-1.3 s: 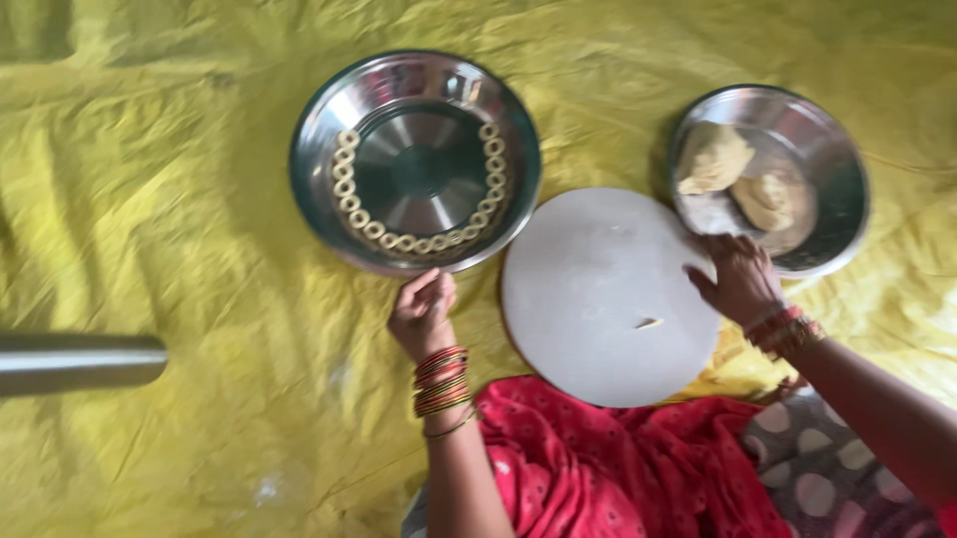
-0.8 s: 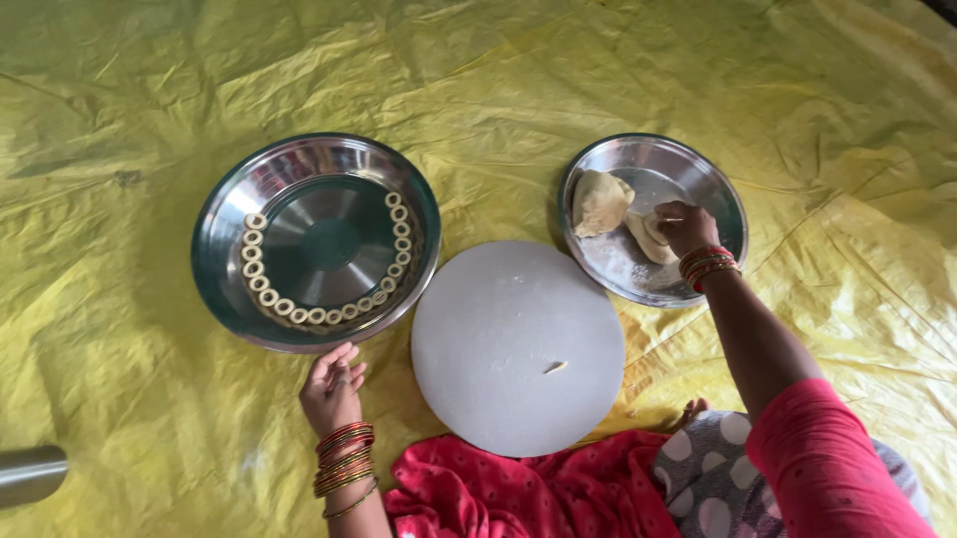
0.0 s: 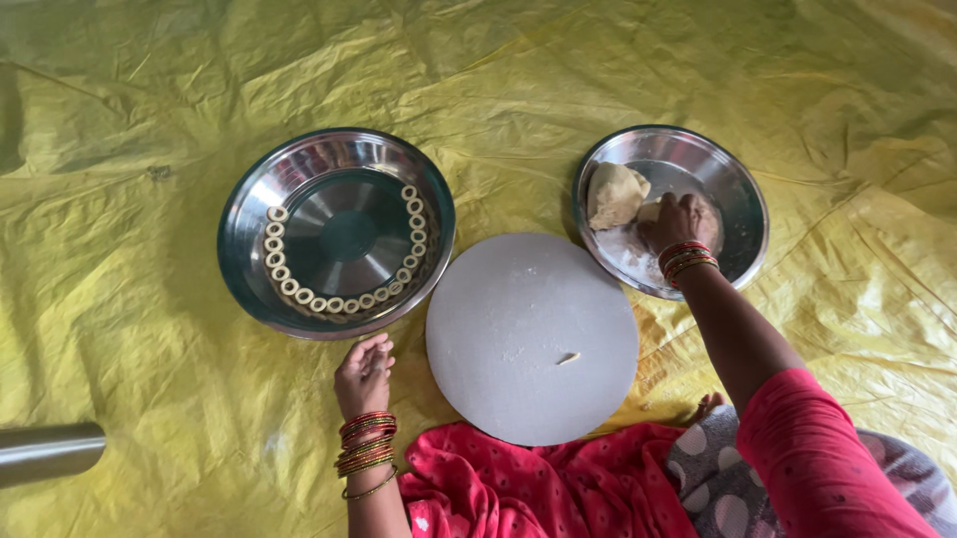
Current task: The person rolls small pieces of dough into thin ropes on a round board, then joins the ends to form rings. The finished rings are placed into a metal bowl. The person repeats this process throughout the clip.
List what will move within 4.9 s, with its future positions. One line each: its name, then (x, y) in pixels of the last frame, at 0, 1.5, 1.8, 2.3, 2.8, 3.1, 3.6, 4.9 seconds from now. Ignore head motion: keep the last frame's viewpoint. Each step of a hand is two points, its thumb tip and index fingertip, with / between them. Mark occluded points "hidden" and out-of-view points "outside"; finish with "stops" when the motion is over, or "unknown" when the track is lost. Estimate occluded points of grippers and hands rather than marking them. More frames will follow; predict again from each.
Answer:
elongated dough lump: (652, 221) (570, 366) (566, 409) (473, 375) (621, 332) (700, 218) (681, 244) (681, 244)
small dough piece: hidden hidden (599, 416) (573, 373) (577, 367) (577, 367) (577, 367) hidden
left hand: (381, 346)/(386, 335) (548, 362)/(525, 339) (554, 393)/(564, 372) (446, 368)/(457, 345) (627, 415)/(590, 345) (553, 369)/(548, 353) (510, 377)/(514, 338) (495, 387)/(455, 356)
right hand: (637, 228)/(662, 194) (579, 378)/(576, 314) (590, 406)/(576, 356) (564, 371)/(579, 321) (639, 321)/(619, 310) (684, 230)/(712, 210) (579, 286)/(613, 243) (497, 246)/(542, 206)

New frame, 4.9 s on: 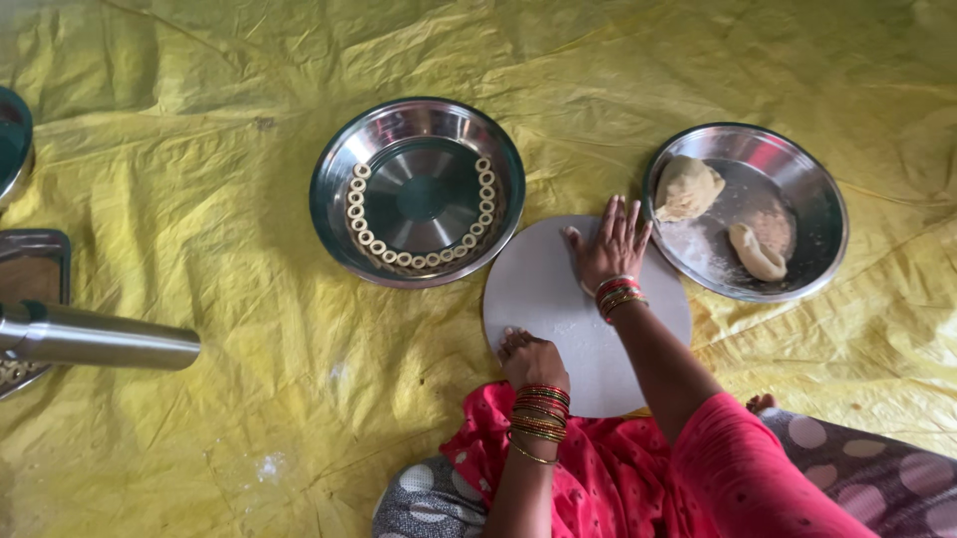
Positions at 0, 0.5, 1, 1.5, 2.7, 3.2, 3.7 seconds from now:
left hand: (549, 360)/(515, 325) (546, 348)/(518, 320) (558, 387)/(550, 350) outside outside outside outside
right hand: (569, 227)/(619, 193) (568, 321)/(602, 284) (568, 389)/(596, 340) (573, 398)/(596, 347) (577, 398)/(591, 347) (574, 398)/(589, 347) (583, 396)/(598, 345)

